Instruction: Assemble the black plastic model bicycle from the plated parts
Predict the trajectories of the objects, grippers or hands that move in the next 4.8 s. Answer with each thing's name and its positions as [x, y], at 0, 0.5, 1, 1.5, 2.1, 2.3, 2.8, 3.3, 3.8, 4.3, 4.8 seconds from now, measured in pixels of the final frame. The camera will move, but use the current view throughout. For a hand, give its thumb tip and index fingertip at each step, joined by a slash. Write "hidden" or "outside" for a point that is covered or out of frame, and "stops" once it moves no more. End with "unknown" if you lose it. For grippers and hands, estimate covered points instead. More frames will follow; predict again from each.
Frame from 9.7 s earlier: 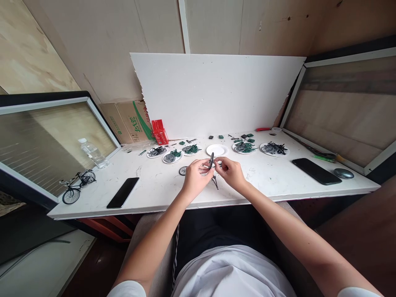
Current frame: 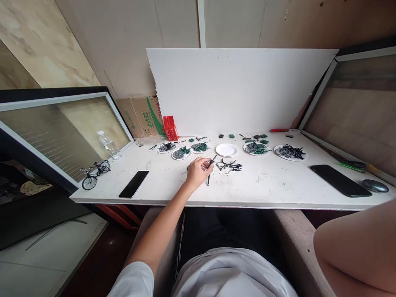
black model bicycle frame with wheel: [210, 167] [213, 165] [215, 166] [217, 166] [222, 166] [222, 166] [223, 167] [221, 168] stops
left hand: [212, 165]/[211, 161] [213, 165]/[211, 161] [216, 167]/[214, 164] [218, 168]/[218, 162] [223, 170]/[222, 161] [223, 171]/[222, 161] [223, 171]/[223, 161] [221, 171]/[220, 164] [219, 170]/[219, 163] [219, 169]/[219, 163] [218, 170]/[216, 174]

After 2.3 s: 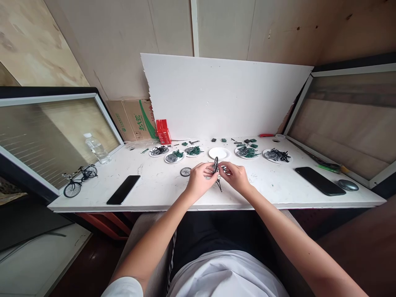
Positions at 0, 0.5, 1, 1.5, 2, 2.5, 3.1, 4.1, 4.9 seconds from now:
left hand: [217, 174]/[216, 165] [217, 174]/[216, 165] [214, 174]/[214, 168] [212, 173]/[212, 167] [212, 172]/[212, 166] [211, 173]/[210, 177] [213, 173]/[216, 169] [212, 171]/[215, 165] [215, 171]/[216, 165]

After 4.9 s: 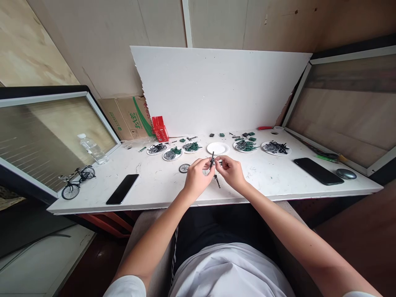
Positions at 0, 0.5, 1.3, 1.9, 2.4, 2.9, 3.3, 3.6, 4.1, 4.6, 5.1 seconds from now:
left hand: [213, 166]/[214, 160] [212, 167]/[214, 161] [210, 166]/[212, 163] [209, 168]/[211, 169] [212, 168]/[213, 168] [212, 170]/[214, 167] [213, 170]/[214, 160] stops

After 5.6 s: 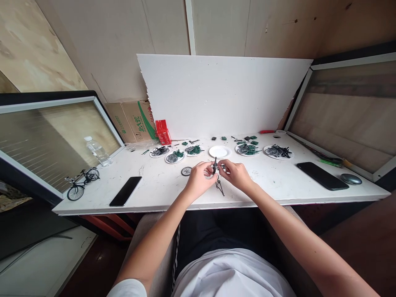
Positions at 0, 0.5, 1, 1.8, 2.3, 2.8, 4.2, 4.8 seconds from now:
left hand: [216, 175]/[217, 164] [216, 175]/[217, 165] [214, 174]/[216, 166] [213, 170]/[215, 168] [212, 171]/[213, 175] [212, 171]/[213, 175] [213, 171]/[215, 160] [214, 172]/[216, 160]

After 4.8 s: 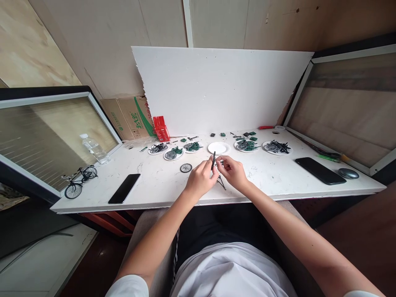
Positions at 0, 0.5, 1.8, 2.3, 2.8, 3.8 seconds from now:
left hand: [212, 168]/[215, 157] [213, 169]/[215, 158] [211, 167]/[214, 169] [211, 166]/[213, 168] [212, 167]/[213, 168] [212, 166]/[215, 163]

